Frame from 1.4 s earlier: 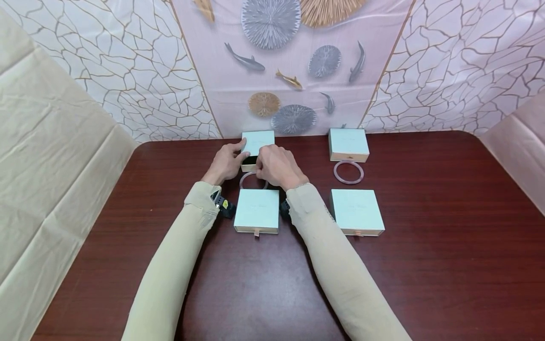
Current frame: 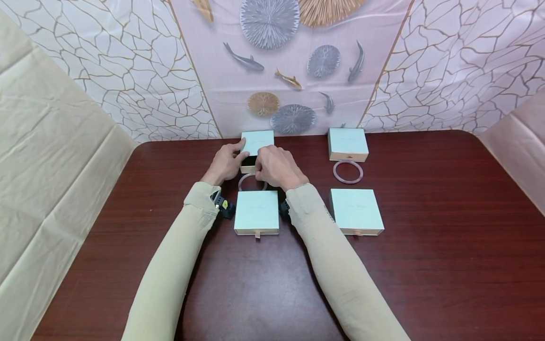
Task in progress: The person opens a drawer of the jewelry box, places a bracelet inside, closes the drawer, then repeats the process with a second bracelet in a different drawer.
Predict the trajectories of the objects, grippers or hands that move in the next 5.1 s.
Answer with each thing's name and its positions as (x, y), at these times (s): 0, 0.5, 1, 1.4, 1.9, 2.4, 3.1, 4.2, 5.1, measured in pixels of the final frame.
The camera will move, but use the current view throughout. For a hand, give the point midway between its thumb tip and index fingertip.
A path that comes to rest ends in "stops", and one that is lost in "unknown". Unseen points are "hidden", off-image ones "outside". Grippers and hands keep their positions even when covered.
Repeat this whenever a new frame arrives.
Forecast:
right hand: (265, 175) (265, 175) (265, 177) (266, 178) (265, 179) (265, 180) (265, 181) (268, 190) (268, 192)

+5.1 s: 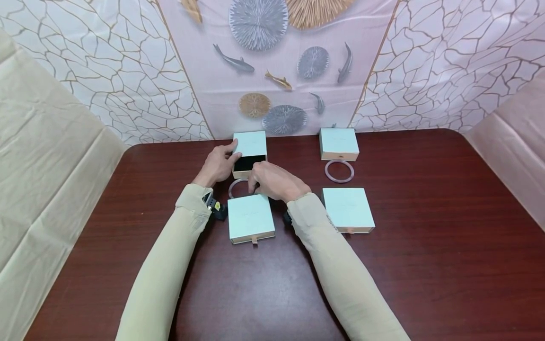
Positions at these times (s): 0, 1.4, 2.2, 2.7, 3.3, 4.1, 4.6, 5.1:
pale lilac bangle bracelet: (243, 189) (240, 189) (241, 189) (240, 188) (240, 185) (240, 181) (240, 177) (242, 174)
right hand: (261, 193) (250, 197) (252, 197) (254, 196) (257, 190) (257, 190) (253, 187) (252, 185)

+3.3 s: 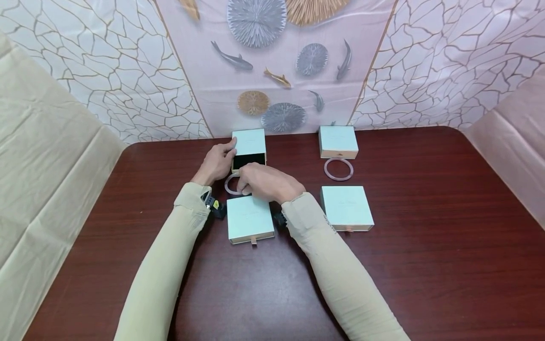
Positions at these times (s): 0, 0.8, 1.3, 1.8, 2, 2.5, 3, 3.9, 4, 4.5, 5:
pale lilac bangle bracelet: (238, 184) (238, 179) (239, 175) (240, 173) (241, 172) (244, 170) (244, 169) stops
right hand: (256, 189) (256, 189) (252, 186) (251, 183) (253, 183) (253, 180) (254, 177) stops

